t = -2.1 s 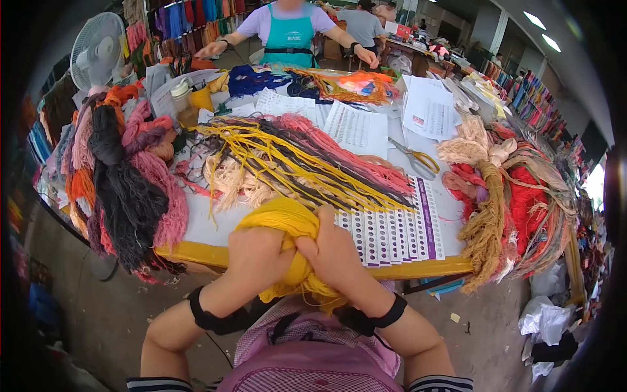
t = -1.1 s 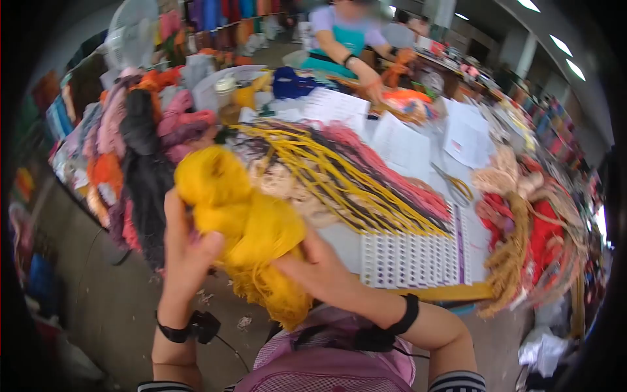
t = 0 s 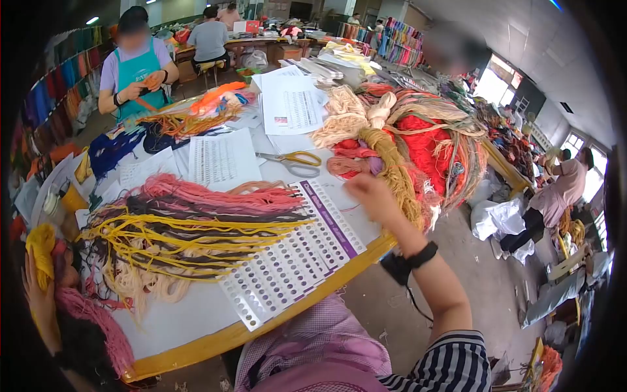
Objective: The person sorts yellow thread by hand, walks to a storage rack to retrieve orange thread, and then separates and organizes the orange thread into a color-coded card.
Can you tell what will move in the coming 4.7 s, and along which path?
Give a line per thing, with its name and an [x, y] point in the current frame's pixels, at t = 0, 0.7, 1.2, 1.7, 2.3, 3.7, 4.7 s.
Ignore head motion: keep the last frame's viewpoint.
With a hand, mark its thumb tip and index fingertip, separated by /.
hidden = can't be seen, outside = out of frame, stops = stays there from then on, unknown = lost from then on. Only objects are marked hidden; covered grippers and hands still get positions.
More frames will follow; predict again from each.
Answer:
yellow thread skein: [40, 253] [39, 278] [41, 275] [42, 269] stops
left hand: [43, 281]/[30, 252] [49, 268]/[43, 244] [51, 260]/[43, 238] [171, 191]/[172, 178] [205, 192]/[201, 177] [185, 343]/[162, 302] [431, 226]/[416, 231]
right hand: [346, 193]/[346, 189] [383, 169]/[383, 144] [380, 201]/[374, 186] [363, 207]/[366, 202] [388, 227]/[397, 223] [369, 236]/[365, 221] [519, 299]/[516, 302]

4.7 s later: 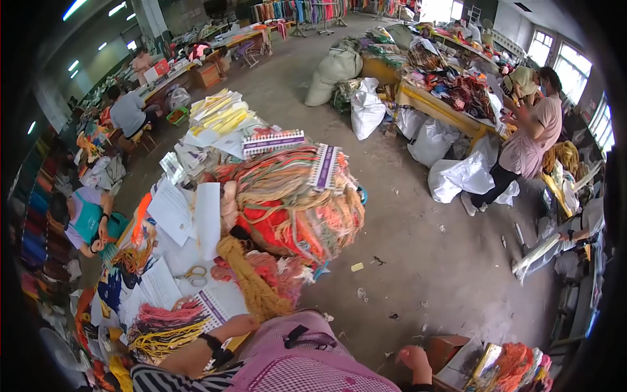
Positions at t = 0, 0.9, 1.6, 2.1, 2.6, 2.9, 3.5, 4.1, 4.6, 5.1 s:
left hand: [259, 327]/[255, 327] [347, 266]/[343, 269] [314, 133]/[316, 139] [242, 77]/[244, 80] [180, 91]/[182, 94] [158, 124]/[160, 126] [116, 170]/[118, 173] [92, 206]/[93, 207] [72, 220]/[73, 222] [63, 217]/[64, 219]
right hand: [401, 352]/[403, 351] [475, 214]/[478, 215] [345, 88]/[343, 90] [296, 73]/[297, 73] [219, 88]/[221, 89] [209, 95]/[211, 94] [122, 144]/[123, 145] [108, 161]/[110, 160] [78, 184]/[80, 184] [74, 179]/[75, 177]

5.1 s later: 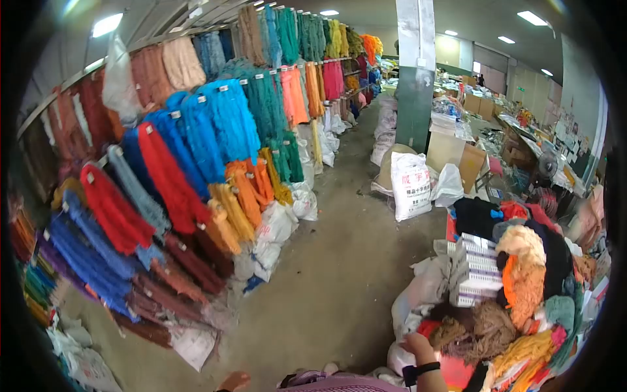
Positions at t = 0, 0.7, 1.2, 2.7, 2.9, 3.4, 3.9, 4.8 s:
light orange thread skein: [313, 88] [313, 88] [313, 88] [328, 76] [322, 92] [300, 130] [281, 167] [261, 313]
left hand: [247, 374]/[246, 375] [302, 193]/[299, 196] [306, 182]/[301, 186] [314, 149]/[314, 150] [315, 111]/[314, 112] [310, 112]/[304, 114] [292, 125]/[279, 127] [264, 266]/[241, 292]
right hand: [397, 347]/[403, 343] [380, 176]/[381, 177] [348, 103]/[347, 105] [326, 65]/[324, 67] [320, 77]/[316, 81] [309, 97]/[305, 106] [284, 129]/[282, 132] [217, 267]/[216, 265]

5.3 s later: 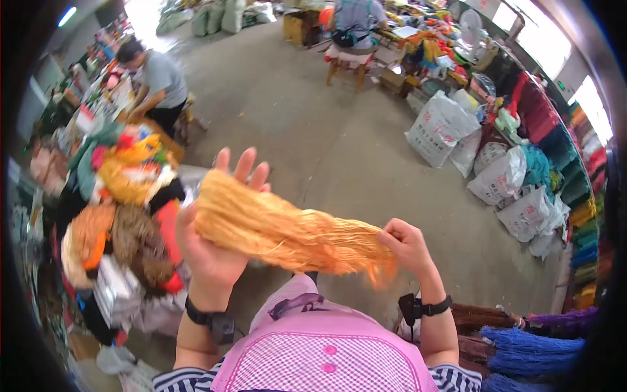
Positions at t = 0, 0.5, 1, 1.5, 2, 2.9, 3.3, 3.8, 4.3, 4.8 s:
light orange thread skein: [289, 235] [300, 57] [265, 12] outside outside outside outside outside outside outside
left hand: [189, 199]/[229, 148] [251, 15]/[263, 22] outside/[242, 2] outside outside outside outside outside outside outside
right hand: [380, 234]/[385, 241] [335, 75]/[342, 81] [291, 18]/[295, 21] outside/[281, 0] outside outside outside outside outside outside

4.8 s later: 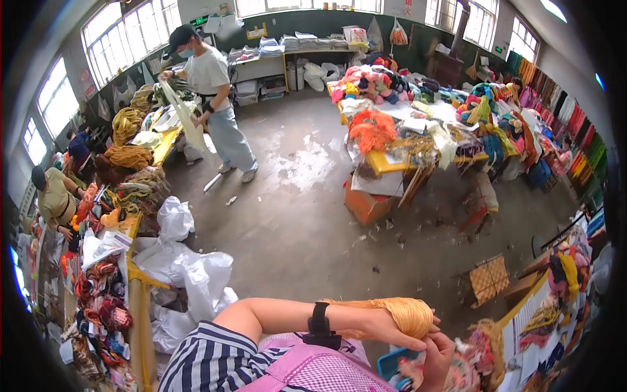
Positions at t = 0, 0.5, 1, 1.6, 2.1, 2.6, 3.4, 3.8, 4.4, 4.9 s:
light orange thread skein: [400, 316] [509, 240] [560, 240] [574, 248] [566, 290] [550, 314] [548, 282] [550, 279] [547, 286] [546, 289]
left hand: [420, 347]/[436, 332] [520, 252]/[521, 260] [563, 240]/[561, 246] [588, 231]/[587, 234] [570, 293]/[569, 293] [550, 323]/[543, 328] [547, 285]/[546, 291] [549, 282]/[548, 287] [546, 290]/[544, 295] [546, 293]/[544, 298]
right hand: [426, 335]/[422, 335] [511, 263]/[508, 259] [553, 272]/[551, 271] [540, 328]/[538, 327] [528, 329]/[527, 329] [544, 322]/[543, 326] [544, 287]/[543, 289] [546, 285]/[545, 286] [543, 292]/[542, 292] [542, 294]/[541, 295]

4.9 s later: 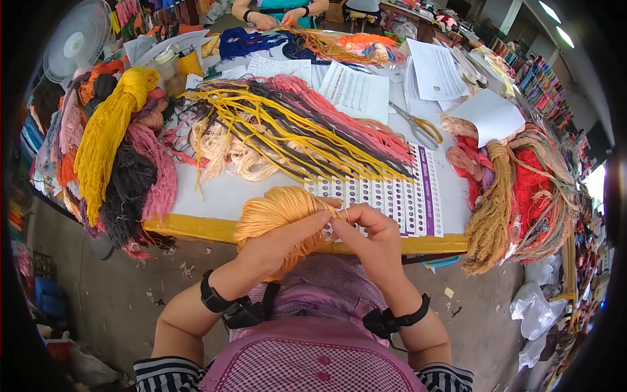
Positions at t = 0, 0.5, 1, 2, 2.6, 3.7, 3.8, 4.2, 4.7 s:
light orange thread skein: [280, 221] [276, 221] [276, 223] [271, 224] [208, 246] [199, 236] [210, 235] [174, 219] [214, 218]
thin light orange thread strand: hidden hidden hidden [329, 216] [330, 260] [386, 215] [387, 215] [466, 268] [442, 271]
left hand: [323, 213]/[334, 204] [308, 205]/[325, 197] [301, 202]/[325, 193] [308, 220]/[318, 206] [153, 180]/[148, 195] [238, 233]/[234, 227] [251, 240]/[244, 226] [166, 187]/[169, 187] [235, 159]/[251, 160]
right hand: [336, 227]/[335, 225] [345, 208]/[336, 203] [337, 212]/[329, 210] [329, 229]/[327, 224] [384, 263]/[384, 251] [514, 203]/[509, 210] [514, 206]/[511, 212] [553, 248]/[550, 253] [412, 213]/[411, 210]

